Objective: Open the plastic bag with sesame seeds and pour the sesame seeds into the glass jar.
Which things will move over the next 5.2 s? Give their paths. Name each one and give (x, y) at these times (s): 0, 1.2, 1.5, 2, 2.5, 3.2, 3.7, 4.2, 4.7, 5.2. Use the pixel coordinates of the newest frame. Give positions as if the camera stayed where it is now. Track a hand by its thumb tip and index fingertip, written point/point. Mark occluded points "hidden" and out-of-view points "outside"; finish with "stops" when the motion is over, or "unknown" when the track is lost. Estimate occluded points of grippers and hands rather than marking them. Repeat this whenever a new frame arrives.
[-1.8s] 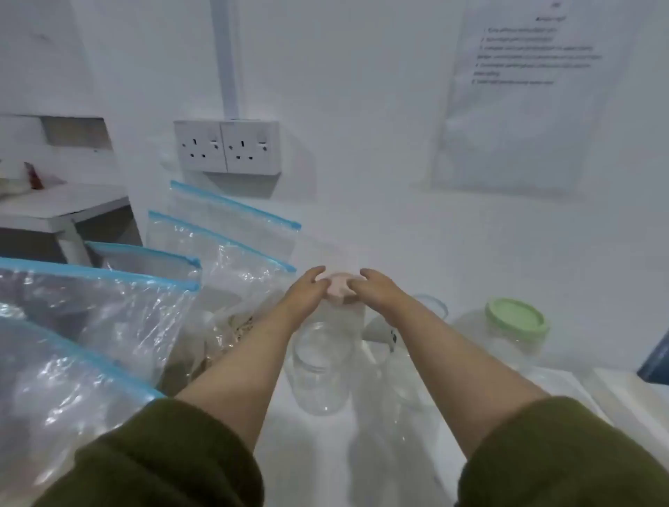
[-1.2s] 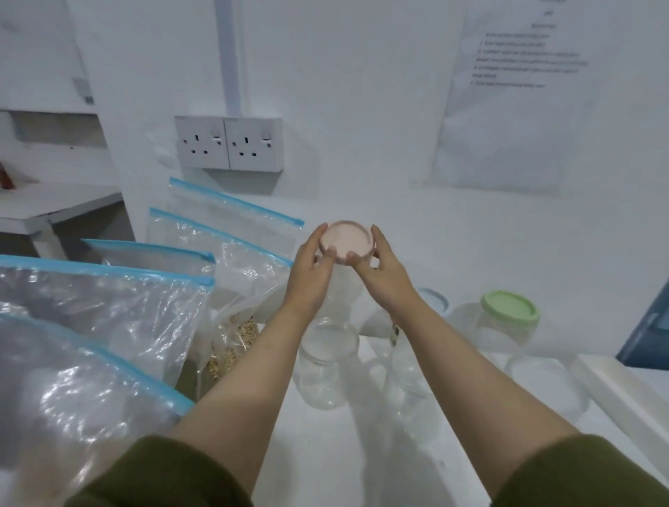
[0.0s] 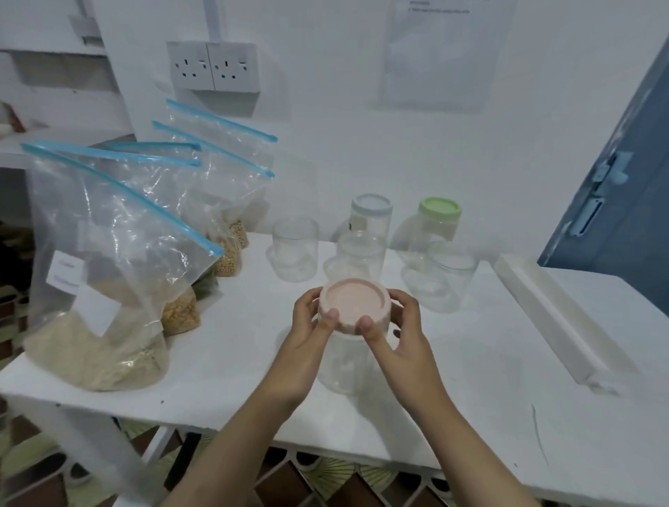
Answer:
clear glass jar: (350, 352) (355, 357) (356, 357) (355, 358) (356, 359) (359, 363) (361, 361) (376, 335) (392, 335) (376, 328)
pink jar lid: (355, 303) (361, 304) (362, 304) (360, 304) (361, 305) (365, 306) (369, 305) (472, 319) (457, 378) hidden
left hand: (335, 308)/(329, 286) (345, 336)/(333, 289) (349, 332)/(330, 287) (345, 338)/(333, 291) (347, 336)/(337, 289) (347, 337)/(339, 282) (348, 334)/(336, 282) (379, 332)/(352, 288) (402, 332)/(365, 286) (305, 270)/(292, 236)
right hand: (365, 318)/(380, 291) (401, 302)/(392, 280) (398, 310)/(397, 280) (398, 308)/(388, 286) (372, 328)/(387, 289) (373, 328)/(392, 291) (368, 334)/(383, 284) (471, 331)/(490, 312) (446, 399)/(488, 368) (423, 317)/(434, 289)

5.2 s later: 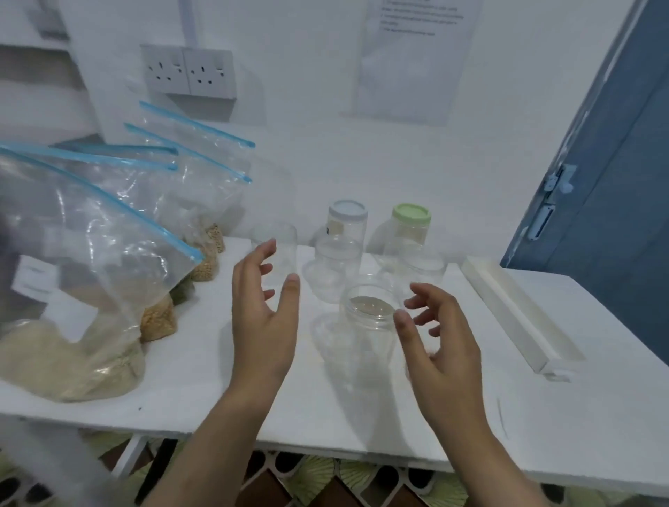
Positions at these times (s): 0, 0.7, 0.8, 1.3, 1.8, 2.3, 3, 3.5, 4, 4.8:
zip bag of sesame seeds: (78, 287) (78, 287) (81, 286) (82, 292) (160, 297) (240, 303) (231, 308) (232, 308) (248, 309) (234, 301)
left hand: (290, 272)/(278, 240) (35, 272)/(7, 228) (35, 277)/(14, 237) (29, 267)/(8, 235) (108, 257)/(88, 232) (191, 274)/(172, 251) (247, 219)/(257, 194) (298, 206)/(294, 201) (214, 187)/(208, 182) (198, 162)/(191, 156)
right hand: (400, 313)/(409, 288) (97, 284)/(129, 257) (82, 292)/(131, 258) (100, 297)/(144, 245) (204, 284)/(237, 224) (290, 294)/(311, 234) (282, 208)/(289, 183) (307, 220)/(305, 204) (362, 223)/(362, 209) (282, 238)/(284, 220)

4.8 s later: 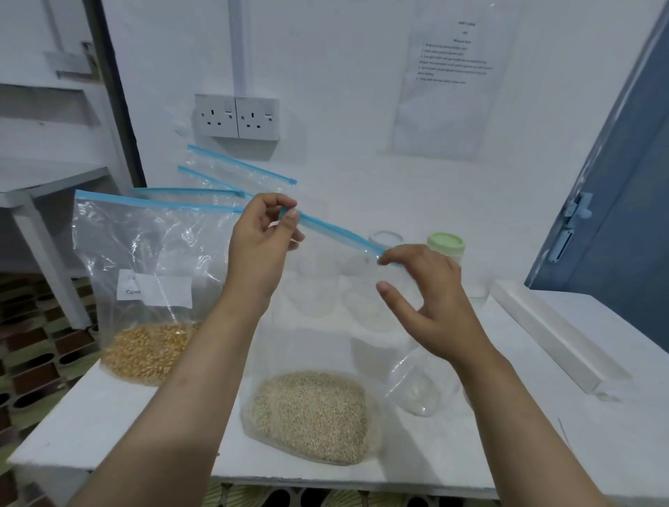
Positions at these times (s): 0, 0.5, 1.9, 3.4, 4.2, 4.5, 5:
zip bag of sesame seeds: (326, 340) (348, 344) (289, 327) (300, 341) (322, 315) (357, 257) (369, 229)
left hand: (292, 210)/(292, 206) (305, 332)/(294, 300) (272, 298)/(253, 241) (207, 309)/(185, 286) (258, 276)/(217, 243) (290, 206)/(237, 172) (308, 165)/(260, 128)
right hand: (384, 280)/(379, 262) (365, 278)/(363, 252) (328, 265)/(342, 228) (363, 310)/(378, 257) (393, 277)/(413, 221) (449, 223)/(460, 174) (458, 205)/(475, 163)

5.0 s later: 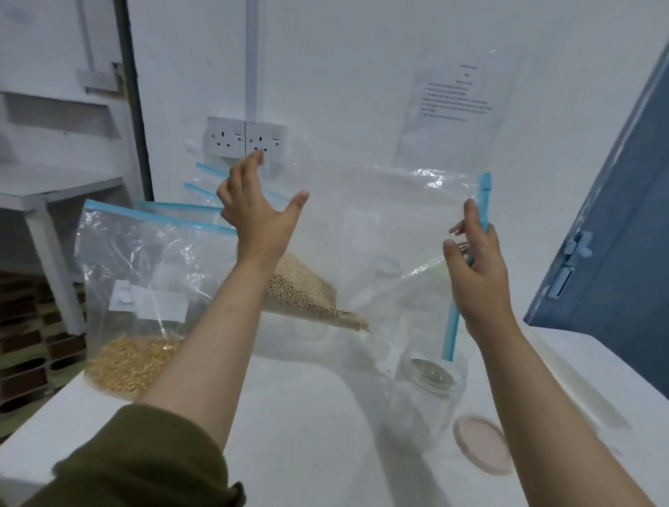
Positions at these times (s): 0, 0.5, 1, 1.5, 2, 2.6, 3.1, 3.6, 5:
zip bag of sesame seeds: (361, 256) (378, 246) (384, 244) (388, 243) (389, 242) (393, 243) (395, 245) (399, 245) (401, 247)
left hand: (305, 191)/(262, 154) (329, 173)/(292, 133) (343, 159)/(307, 112) (352, 147)/(319, 96) (356, 140)/(326, 89) (366, 146)/(337, 94) (368, 149)/(339, 98) (369, 150)/(343, 97) (375, 150)/(350, 99)
right hand: (450, 239)/(468, 199) (451, 262)/(490, 214) (451, 269)/(506, 222) (453, 271)/(515, 227) (453, 274)/(517, 229) (454, 280)/(517, 239) (456, 287)/(514, 241) (458, 285)/(518, 239) (467, 289)/(520, 249)

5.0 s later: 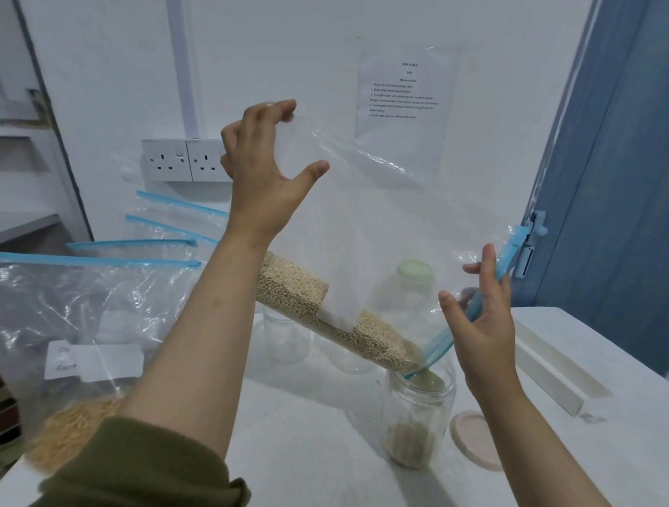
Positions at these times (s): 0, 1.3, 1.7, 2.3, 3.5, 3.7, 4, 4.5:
left hand: (329, 159)/(294, 108) (339, 163)/(304, 112) (341, 161)/(306, 110) (339, 161)/(308, 110) (340, 159)/(308, 106) (340, 159)/(308, 106) (345, 160)/(313, 108) (348, 160)/(316, 108)
right hand: (444, 291)/(489, 244) (456, 295)/(495, 251) (457, 297)/(494, 252) (458, 297)/(494, 253) (459, 296)/(494, 252) (459, 296)/(496, 253) (461, 298)/(498, 255) (462, 300)/(499, 258)

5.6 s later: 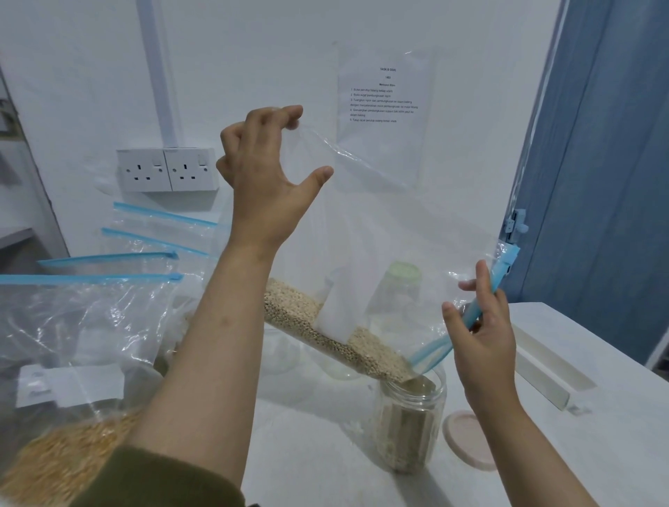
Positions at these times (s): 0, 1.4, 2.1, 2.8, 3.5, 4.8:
left hand: (332, 167)/(300, 113) (338, 158)/(309, 105) (340, 156)/(310, 100) (337, 157)/(307, 103) (337, 155)/(310, 103) (346, 158)/(322, 106)
right hand: (448, 301)/(482, 258) (450, 300)/(483, 258) (452, 302)/(484, 258) (453, 303)/(486, 259) (454, 304)/(485, 261) (443, 300)/(445, 284)

